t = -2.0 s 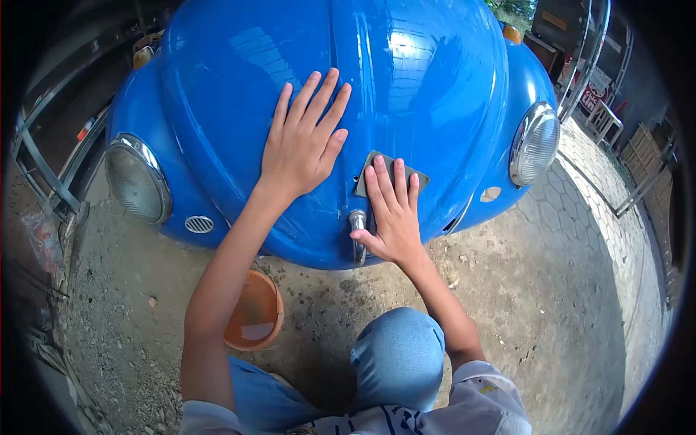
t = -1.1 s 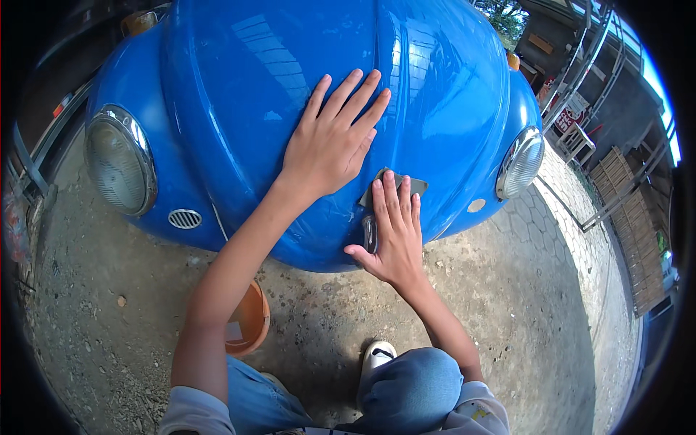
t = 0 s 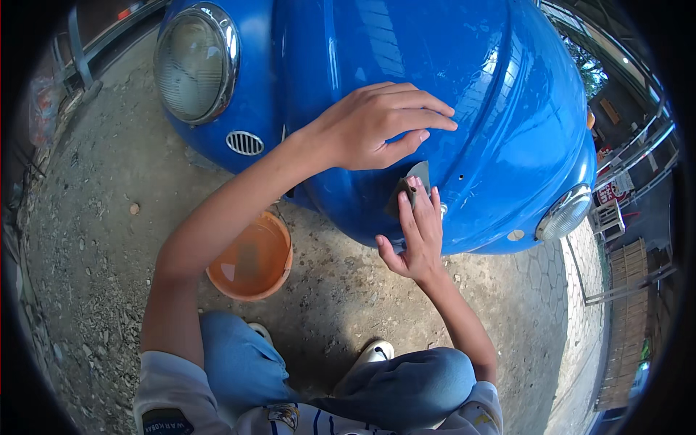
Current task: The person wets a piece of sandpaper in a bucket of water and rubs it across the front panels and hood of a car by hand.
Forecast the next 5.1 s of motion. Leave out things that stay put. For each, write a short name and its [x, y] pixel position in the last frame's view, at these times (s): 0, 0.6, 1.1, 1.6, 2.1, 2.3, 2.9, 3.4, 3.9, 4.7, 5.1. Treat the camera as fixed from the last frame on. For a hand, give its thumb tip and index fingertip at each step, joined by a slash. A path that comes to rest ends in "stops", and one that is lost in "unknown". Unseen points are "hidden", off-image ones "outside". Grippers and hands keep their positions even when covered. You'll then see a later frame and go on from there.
gray sandpaper sheet: [411, 185] [255, 258] [257, 262] [253, 255] [254, 257] [253, 259] [251, 234] [250, 236] [313, 202] [500, 173] [484, 178]
left hand: [421, 133]/[449, 124] [245, 263]/[246, 247] [244, 264]/[239, 270] [235, 257]/[238, 236] [247, 265]/[248, 250] [244, 266]/[244, 261] [243, 246]/[240, 248] [233, 235]/[232, 230] [293, 204]/[294, 193] [470, 169]/[491, 157] [473, 139]/[500, 110]
right hand: [377, 236]/[395, 190] [265, 267]/[258, 247] [277, 265]/[275, 263] [261, 256]/[260, 249] [271, 259]/[250, 247] [271, 261]/[251, 249] [262, 225]/[261, 215] [269, 238]/[271, 238] [346, 213]/[347, 205] [506, 187]/[511, 173] [443, 200]/[477, 163]

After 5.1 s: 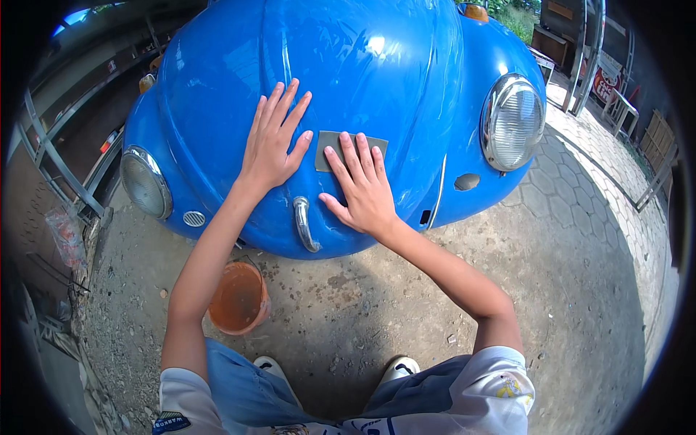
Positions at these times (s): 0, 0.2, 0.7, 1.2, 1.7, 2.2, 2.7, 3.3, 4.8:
gray sandpaper sheet: [351, 153] [349, 160] [385, 106] [347, 127] [364, 138] [389, 133] [417, 77] [353, 195] [398, 191]
left hand: [307, 132]/[309, 92] [303, 133]/[306, 96] [292, 134]/[296, 102] [284, 132]/[292, 105] [317, 122]/[323, 96] [313, 116]/[318, 89] [319, 85]/[323, 57] [314, 123]/[324, 101] [307, 154]/[312, 124]
right hand: [321, 194]/[330, 146] [328, 209]/[328, 157] [349, 151]/[368, 97] [309, 183]/[324, 122] [319, 184]/[347, 124] [339, 176]/[380, 119] [371, 104]/[412, 63] [330, 254]/[333, 198] [361, 251]/[385, 198]

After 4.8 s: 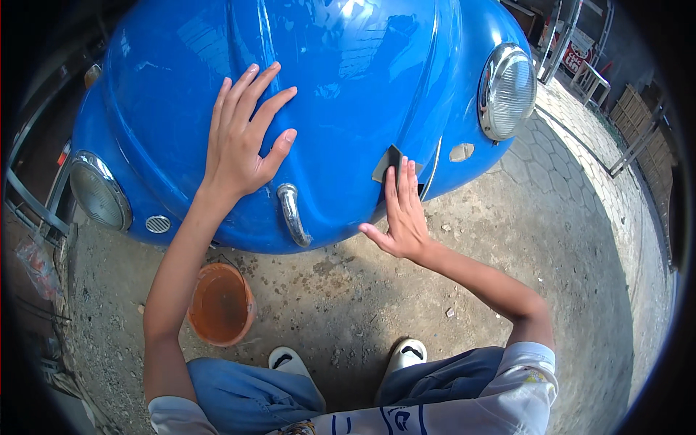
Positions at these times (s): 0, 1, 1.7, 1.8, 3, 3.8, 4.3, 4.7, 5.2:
gray sandpaper sheet: [391, 165] [438, 110] [427, 75] [441, 64] [440, 22] [435, 10] [399, 7] outside outside
left hand: [290, 129]/[293, 91] [336, 129]/[345, 90] [375, 96]/[382, 54] [378, 96]/[384, 54] [355, 70]/[354, 26] [280, 42]/[272, 12] [269, 40]/[257, 9] [261, 31]/[247, 4] [254, 32]/[247, 4]
right hand: [356, 236]/[377, 173] [386, 142]/[449, 105] [391, 110]/[435, 75] [404, 92]/[445, 63] [408, 39]/[446, 24] [389, 19]/[443, 11] [353, 35]/[398, 1] [345, 11]/outside [317, 32]/outside

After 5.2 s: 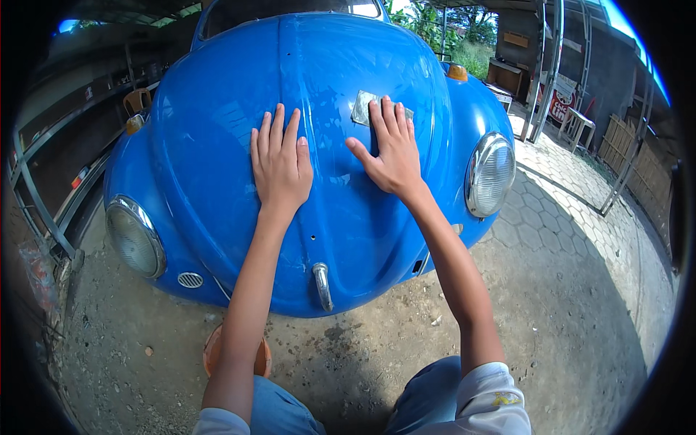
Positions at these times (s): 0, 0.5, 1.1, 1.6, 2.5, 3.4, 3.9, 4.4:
gray sandpaper sheet: [380, 112] [345, 122] [363, 104] [344, 107] [345, 118] [332, 97] [339, 124] [354, 134]
left hand: [300, 138]/[293, 110] [299, 136]/[293, 109] [301, 138]/[299, 110] [298, 137]/[297, 109] [294, 136]/[291, 109] [282, 130]/[284, 104] [310, 152]/[320, 116] [334, 165]/[336, 127]
right hand: [346, 142]/[376, 101] [325, 153]/[348, 105] [319, 146]/[356, 99] [305, 142]/[347, 97] [300, 154]/[341, 106] [300, 104]/[342, 80] [314, 151]/[323, 114] [352, 154]/[343, 132]

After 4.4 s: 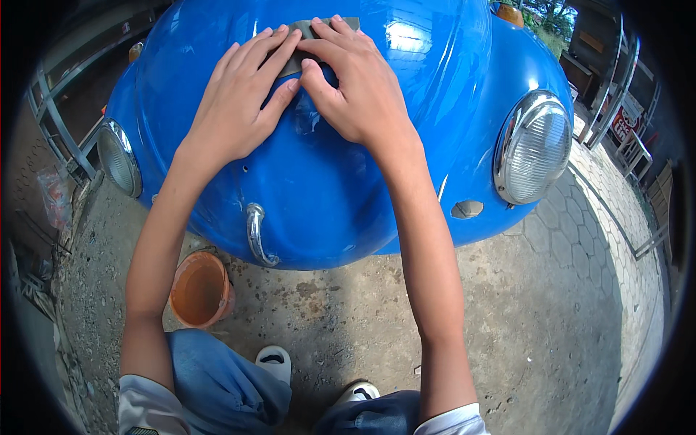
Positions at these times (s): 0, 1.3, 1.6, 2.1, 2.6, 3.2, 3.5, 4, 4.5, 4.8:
gray sandpaper sheet: [318, 43] [331, 37] outside outside outside outside [338, 7] [360, 29] [431, 26] [437, 43]
left hand: [287, 82]/[297, 35] [326, 59]/[319, 18] [347, 26]/outside [356, 0]/outside outside outside outside [300, 10]/outside [340, 25]/outside [365, 30]/outside
right hand: [306, 66]/[305, 41] [348, 17]/[332, 12] [370, 2]/[356, 7] outside/[392, 7] [375, 21]/[362, 10] [440, 14]/[436, 12] [369, 21]/[370, 3] [323, 53]/[344, 15] [397, 35]/[429, 11] [392, 57]/[438, 33]

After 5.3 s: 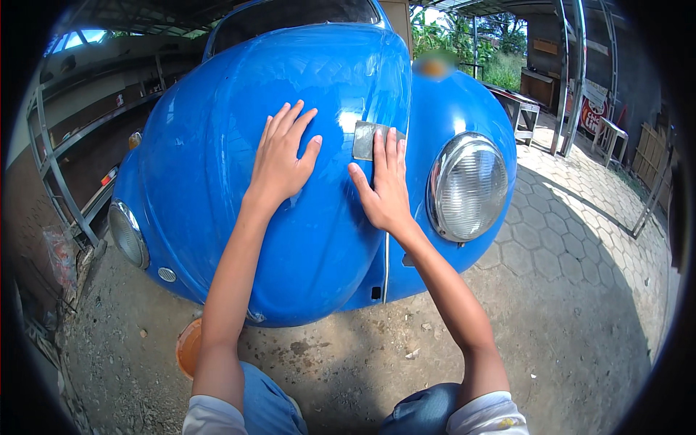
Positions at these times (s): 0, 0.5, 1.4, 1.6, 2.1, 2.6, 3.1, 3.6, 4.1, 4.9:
gray sandpaper sheet: [377, 142] [397, 109] [293, 133] [283, 131] [254, 178] [255, 191] [246, 167] [272, 163] [263, 168] [253, 168]
left hand: [320, 138]/[315, 109] [295, 120]/[286, 93] [229, 128]/[229, 110] [213, 131]/[221, 114] [206, 137]/[216, 122] [209, 138]/[219, 125] [213, 134]/[214, 116] [237, 132]/[241, 107] [309, 184]/[267, 130] [296, 161]/[263, 128]
right hand: [353, 162]/[387, 128] [366, 127]/[400, 102] [267, 181]/[287, 125] [261, 180]/[278, 123] [235, 233]/[245, 170] [243, 247]/[244, 184] [232, 218]/[238, 160] [283, 184]/[277, 156] [329, 161]/[328, 152] [311, 162]/[314, 149]

